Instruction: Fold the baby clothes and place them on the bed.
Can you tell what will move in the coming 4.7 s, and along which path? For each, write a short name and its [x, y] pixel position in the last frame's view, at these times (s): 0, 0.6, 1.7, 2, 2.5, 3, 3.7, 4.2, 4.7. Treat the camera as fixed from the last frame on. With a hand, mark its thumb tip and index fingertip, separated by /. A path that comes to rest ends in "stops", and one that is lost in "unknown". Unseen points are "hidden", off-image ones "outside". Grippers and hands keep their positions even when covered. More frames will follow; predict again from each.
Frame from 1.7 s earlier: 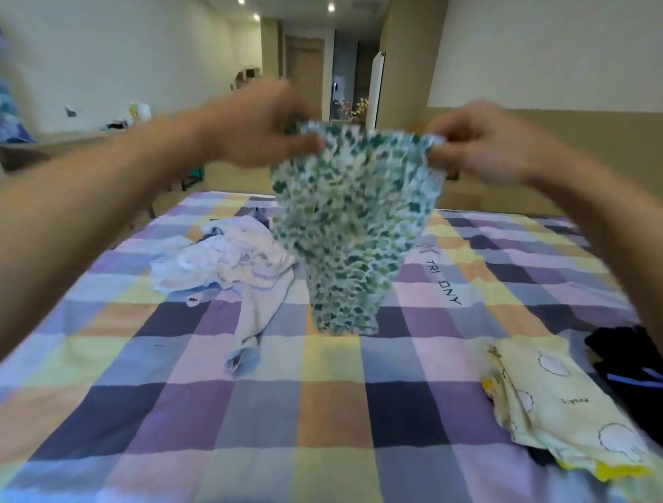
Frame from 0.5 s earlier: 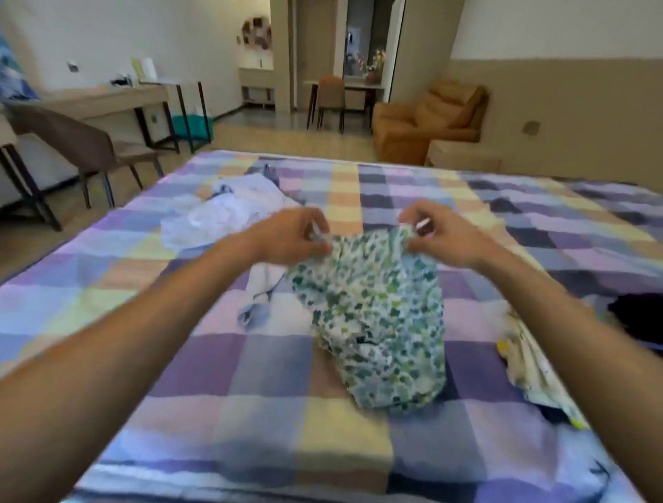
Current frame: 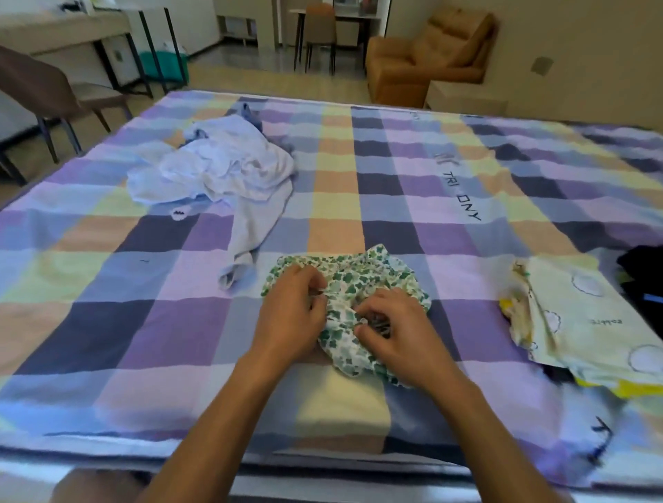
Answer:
green leaf-print baby pants: [347, 296] [345, 300] [367, 322] [360, 316] [352, 322] [350, 329] [374, 344] [351, 310] [341, 331]
left hand: [319, 298]/[322, 291] [350, 325]/[340, 285] [365, 287]/[350, 317] [336, 273]/[347, 291] [315, 270]/[353, 276] [306, 258]/[319, 290] [355, 287]/[345, 307] [300, 262]/[331, 260] [316, 271]/[341, 279]
right hand: [355, 328]/[354, 322] [346, 312]/[364, 306] [363, 280]/[383, 269] [386, 290]/[400, 278] [371, 298]/[370, 286] [364, 318]/[383, 337] [396, 286]/[403, 300] [388, 313]/[406, 328] [351, 317]/[379, 329]

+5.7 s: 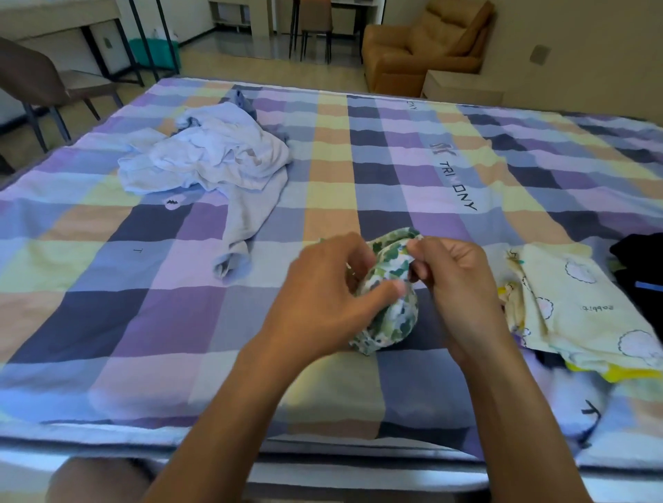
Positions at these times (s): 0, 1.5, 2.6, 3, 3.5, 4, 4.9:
green leaf-print baby pants: [390, 306] [371, 290] [402, 300] [408, 294] [376, 301] [450, 315] [386, 264]
left hand: [405, 280]/[379, 279] [334, 235]/[337, 273] [414, 260]/[378, 281] [380, 270]/[381, 291] [348, 249]/[365, 268] [416, 312]/[397, 327] [307, 223]/[309, 196]
right hand: [408, 241]/[432, 278] [411, 267]/[412, 294] [424, 225]/[414, 258] [436, 233]/[406, 234] [379, 283]/[391, 268] [588, 212]/[573, 234] [416, 255]/[419, 239]

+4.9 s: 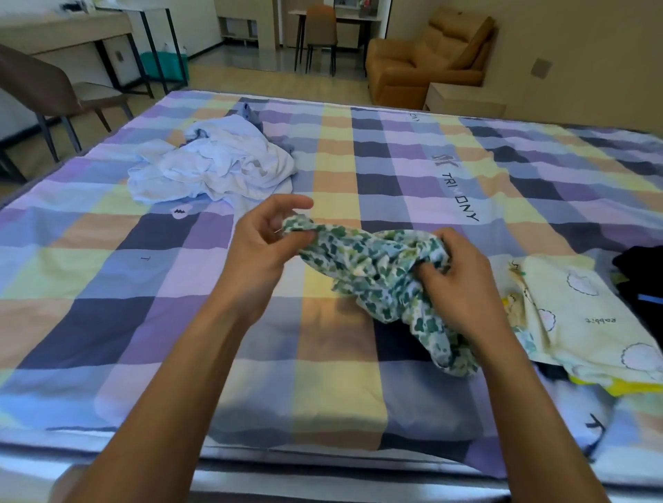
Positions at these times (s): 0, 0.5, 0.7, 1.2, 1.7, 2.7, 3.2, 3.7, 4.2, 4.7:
green leaf-print baby pants: [388, 275] [397, 314] [422, 310] [438, 310] [394, 278] [363, 117] [311, 154] [366, 93] [348, 115] [319, 150]
left hand: [312, 234]/[314, 208] [358, 300]/[365, 260] [368, 284]/[368, 288] [358, 260]/[340, 271] [370, 183]/[366, 151] outside outside outside outside outside
right hand: [418, 266]/[421, 251] [400, 269]/[400, 265] [438, 242]/[445, 232] [492, 225]/[487, 205] [362, 190]/[380, 175] outside outside/[390, 5] outside outside outside

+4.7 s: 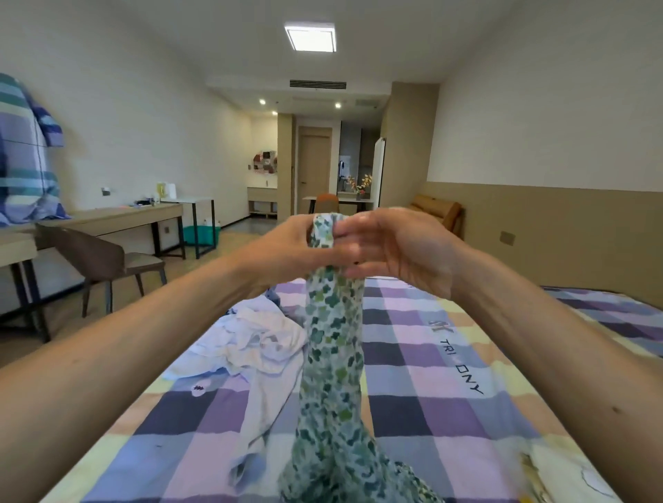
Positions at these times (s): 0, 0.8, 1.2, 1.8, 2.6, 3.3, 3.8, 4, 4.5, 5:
green leaf-print baby pants: [334, 373] [378, 233] [362, 298] [340, 478] [330, 475] outside outside outside outside outside
left hand: [358, 247]/[356, 245] [341, 138]/[340, 140] [332, 263]/[350, 249] [316, 427]/[315, 423] outside outside/[317, 473] outside/[303, 453] outside/[346, 461] outside/[583, 477] outside/[582, 471]
right hand: [357, 223]/[338, 233] [381, 125]/[376, 130] [379, 248]/[367, 252] [342, 399]/[336, 397] outside outside/[342, 464] outside/[363, 457] outside/[375, 463] outside/[638, 478] outside/[602, 478]

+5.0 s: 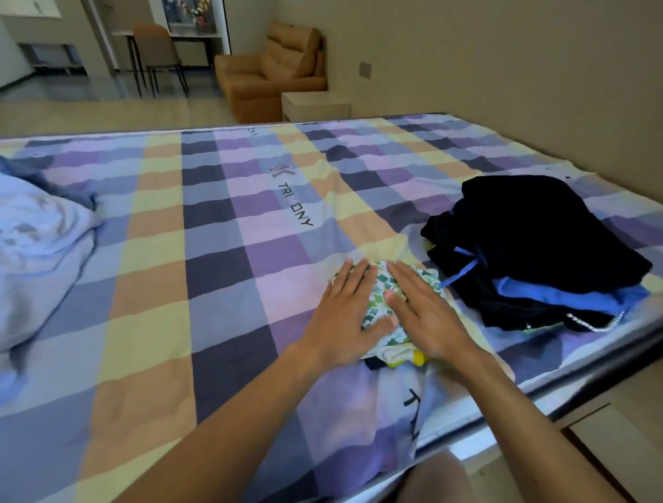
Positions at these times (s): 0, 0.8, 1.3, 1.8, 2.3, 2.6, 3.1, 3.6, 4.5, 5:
green leaf-print baby pants: [383, 296] [260, 333] stops
white crocodile-print T-shirt: [33, 223] [33, 223] [79, 296] [185, 296] [176, 307] [178, 314] [186, 289] [177, 348] [179, 329] [201, 319]
pale long-sleeved baby garment: [31, 296] [1, 284] outside outside outside stops
left hand: [395, 314]/[371, 265] [4, 360]/[2, 340] [13, 445]/[50, 436] [101, 371]/[73, 306] [88, 349]/[93, 354] [96, 404]/[98, 385] outside/[25, 318] [64, 358]/[39, 327] outside outside/[17, 286]
right hand: [388, 293]/[387, 265] [94, 362]/[110, 292] [66, 356]/[53, 364] [216, 310]/[185, 321] [135, 368]/[138, 340] [145, 349]/[155, 363] [88, 226]/[80, 266] [130, 331]/[138, 347] [109, 284]/[78, 282] [85, 286]/[93, 281]

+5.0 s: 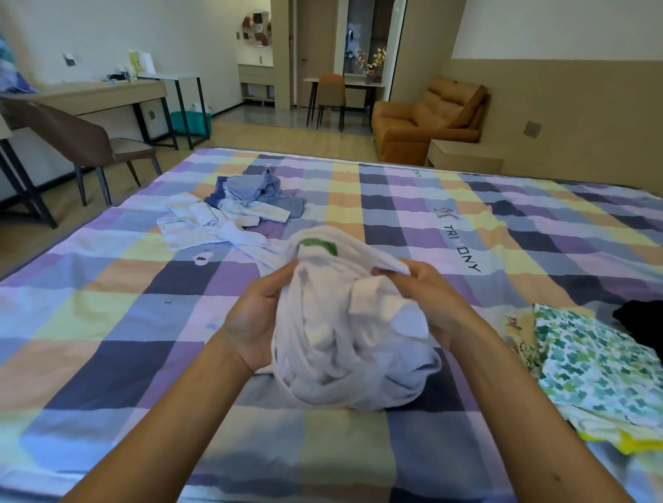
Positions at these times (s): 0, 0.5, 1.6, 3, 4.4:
white crocodile-print T-shirt: [347, 322] [339, 298] [374, 313] [370, 273] [288, 367]
left hand: [310, 254]/[350, 260] [345, 259]/[350, 232] [329, 230]/[356, 202] [320, 188]/[334, 183] [246, 273]/[242, 251]
right hand: [370, 271]/[369, 269] [359, 289]/[360, 250] [366, 232]/[365, 220] [454, 144]/[448, 143] [357, 289]/[368, 275]

